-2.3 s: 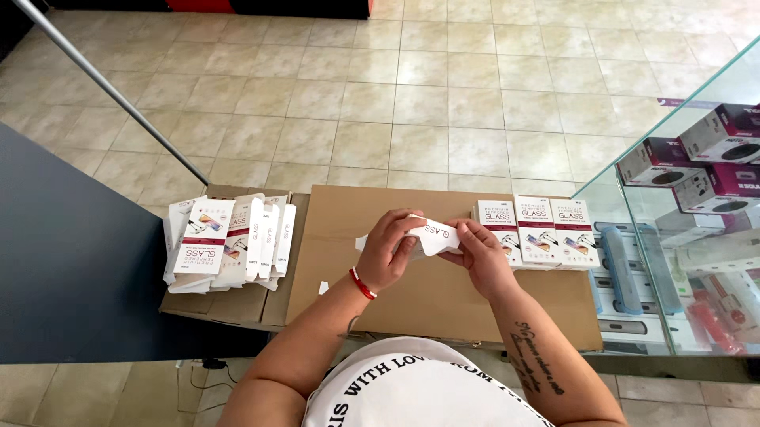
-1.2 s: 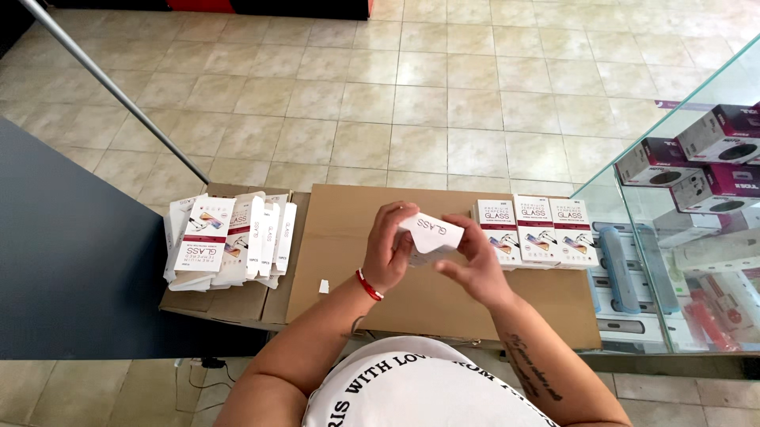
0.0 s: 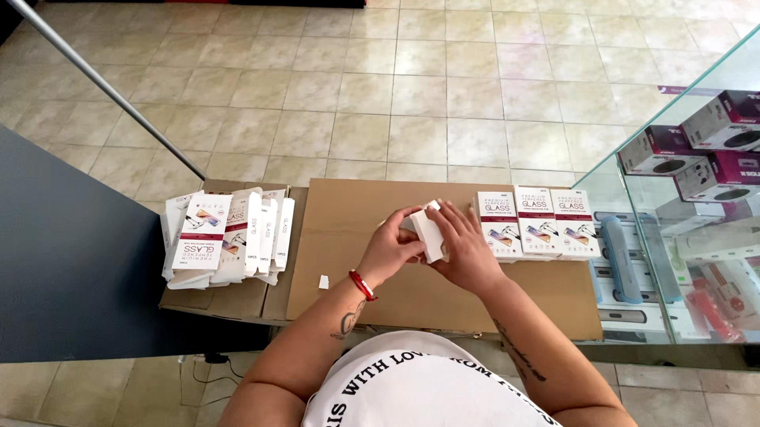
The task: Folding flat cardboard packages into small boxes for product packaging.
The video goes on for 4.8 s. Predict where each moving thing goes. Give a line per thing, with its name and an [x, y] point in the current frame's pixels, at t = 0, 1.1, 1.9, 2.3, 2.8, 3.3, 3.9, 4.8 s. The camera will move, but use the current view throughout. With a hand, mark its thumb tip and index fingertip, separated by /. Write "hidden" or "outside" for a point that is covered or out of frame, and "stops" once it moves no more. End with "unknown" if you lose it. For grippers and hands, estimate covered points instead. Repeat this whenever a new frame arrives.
white and maroon screen protector box: [429, 234] [400, 241] [415, 230] [417, 231] [418, 232] [417, 232] [417, 232] [415, 238]
left hand: [423, 247]/[420, 208] [397, 231]/[389, 216] [408, 220]/[412, 189] [406, 218]/[415, 189] [402, 214]/[407, 180] [400, 213]/[413, 185] [405, 220]/[411, 196] [405, 216]/[404, 209]
right hand: [430, 265]/[427, 209] [385, 269]/[408, 225] [402, 264]/[425, 198] [411, 263]/[419, 204] [414, 263]/[411, 208] [412, 259]/[417, 203] [416, 257]/[416, 204] [419, 261]/[410, 211]

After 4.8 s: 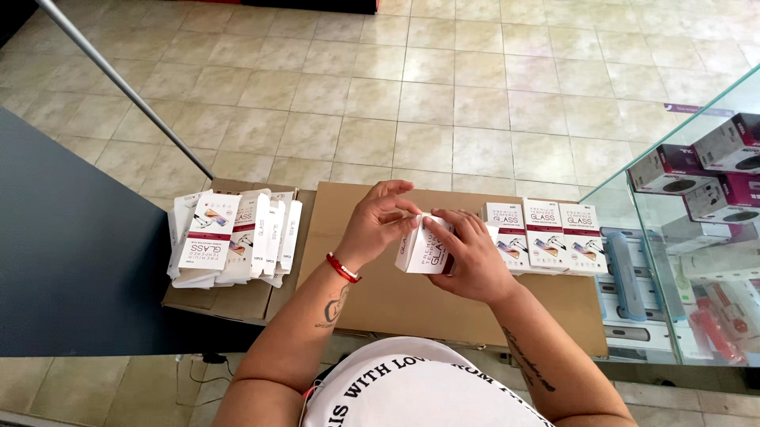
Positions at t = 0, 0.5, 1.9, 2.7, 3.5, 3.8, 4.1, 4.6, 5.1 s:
white and maroon screen protector box: [427, 246] [437, 238] [436, 205] [427, 234] [434, 241] [431, 237] stops
left hand: [419, 223]/[418, 216] [413, 211]/[435, 203] [404, 235]/[401, 229] [415, 230]/[411, 195] [425, 230]/[425, 199] [417, 220]/[425, 197] [402, 211]/[412, 186] [403, 207]/[411, 185] [406, 218]/[418, 182]
right hand: [430, 268]/[424, 218] [425, 269]/[452, 206] [455, 234]/[500, 191] [442, 246]/[462, 211] [463, 234]/[482, 211] [455, 241]/[479, 210] [417, 282]/[436, 202] [421, 272]/[441, 206] [431, 265]/[447, 203]

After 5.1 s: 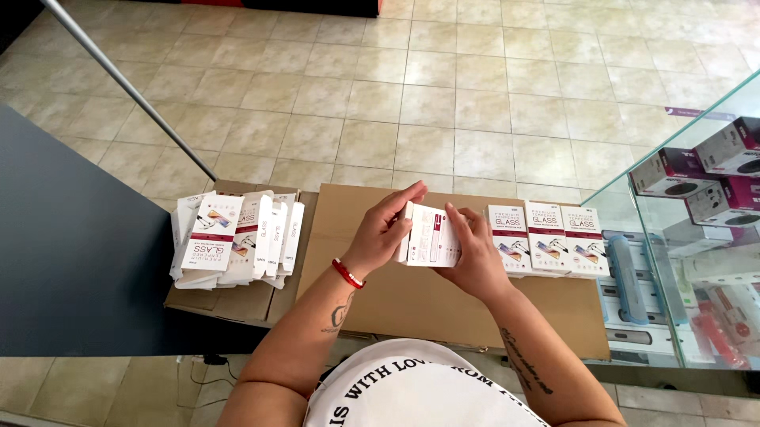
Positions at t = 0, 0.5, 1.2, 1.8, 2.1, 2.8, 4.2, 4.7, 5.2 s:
white and maroon screen protector box: [432, 236] [434, 227] [437, 231] [442, 233] [440, 234] [436, 234] [442, 216] [490, 229] [578, 247]
left hand: [408, 220]/[421, 184] [402, 211]/[397, 173] [403, 226]/[405, 193] [400, 228]/[409, 195] [400, 230]/[411, 196] [407, 236]/[410, 197] [399, 243]/[384, 205] [461, 274]/[447, 221] [522, 304]/[545, 261]
right hand: [433, 267]/[449, 205] [444, 256]/[453, 197] [444, 265]/[453, 205] [445, 267]/[458, 207] [444, 269]/[456, 209] [441, 269]/[454, 208] [483, 227]/[490, 209] [491, 258]/[494, 239] [533, 287]/[567, 264]

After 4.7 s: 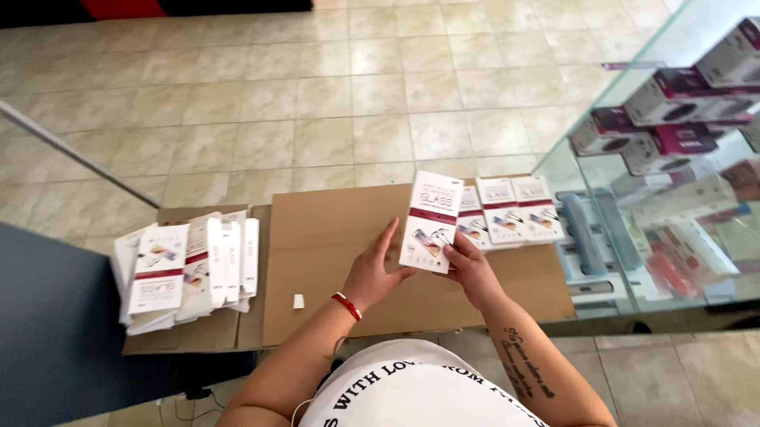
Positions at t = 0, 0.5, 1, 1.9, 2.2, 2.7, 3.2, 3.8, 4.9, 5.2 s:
white and maroon screen protector box: [431, 222] [512, 225] [548, 202] [541, 207] stops
white and maroon screen protector box: [158, 269] [158, 269] [158, 269] [158, 269] [158, 269] [158, 269] [216, 229] [343, 213] [353, 206] [353, 202]
left hand: [416, 269]/[395, 217] [482, 284]/[497, 239] [467, 279]/[471, 259] [330, 298]/[318, 271] [229, 311]/[201, 290] [158, 304]/[119, 299] [216, 280]/[191, 256] [324, 244]/[307, 208] [352, 236]/[308, 204] [353, 234]/[299, 204]
right hand: [445, 246]/[446, 225] [490, 265]/[519, 237] [527, 236]/[552, 208] [372, 245]/[369, 261] [276, 280]/[274, 279] [186, 288]/[186, 273] [226, 250]/[237, 238] [359, 239]/[369, 225] [410, 235]/[401, 235] [389, 248]/[384, 245]

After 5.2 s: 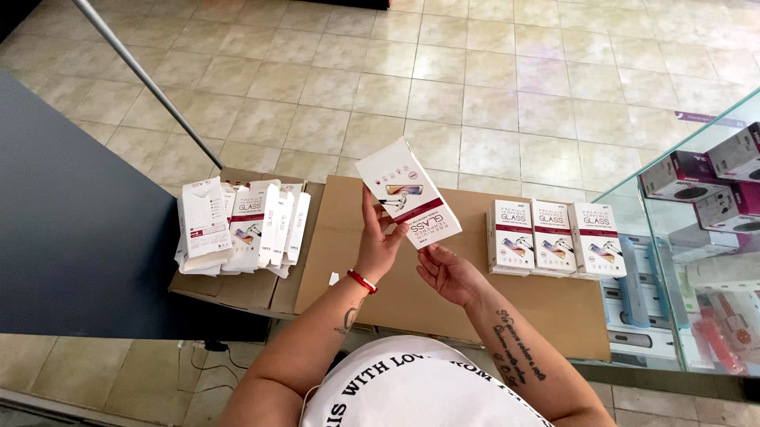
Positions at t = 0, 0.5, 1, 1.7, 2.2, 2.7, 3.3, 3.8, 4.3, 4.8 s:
white and maroon screen protector box: [410, 195] [428, 201] [426, 202] [433, 228] [433, 234] [437, 221] [441, 224] [439, 227] [436, 227] [428, 227]
left hand: [406, 223]/[362, 185] [418, 228]/[383, 182] [408, 227]/[385, 178] [414, 235]/[407, 191] [412, 237]/[411, 202] [412, 233]/[415, 202] [410, 232]/[424, 204] [414, 235]/[429, 204] [417, 238]/[430, 212] [410, 239]/[419, 206]
right hand: [432, 247]/[427, 243] [427, 249]/[422, 251] [472, 227]/[469, 211] [450, 224]/[462, 188] [466, 222]/[467, 229] [463, 212]/[455, 207] [462, 218]/[458, 213] [463, 214]/[456, 203] [444, 231]/[443, 214] [439, 234]/[437, 221]

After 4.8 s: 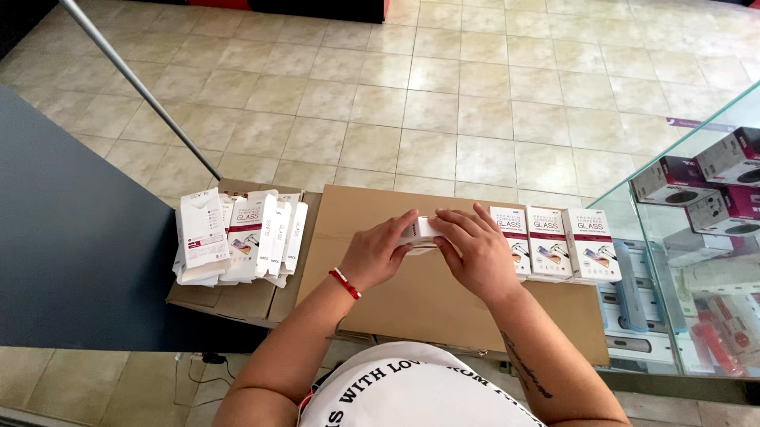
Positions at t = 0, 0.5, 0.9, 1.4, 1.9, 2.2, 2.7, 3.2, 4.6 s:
white and maroon screen protector box: [424, 232] [417, 209] [407, 227] [427, 237] [437, 238] [455, 223] [542, 234] [577, 230] [529, 239]
left hand: [407, 245]/[415, 212] [378, 215]/[369, 194] [379, 207]/[369, 185] [408, 242]/[409, 211] [404, 237]/[407, 218] [423, 236]/[413, 224] [516, 251]/[498, 235] [551, 246]/[534, 236] [252, 282]/[256, 274]
right hand: [434, 239]/[433, 226] [456, 234]/[466, 210] [426, 267]/[441, 250] [461, 228]/[475, 197] [468, 224]/[474, 210] [447, 280]/[473, 233] [539, 300]/[565, 272] [542, 318]/[543, 305] [293, 270]/[292, 267]

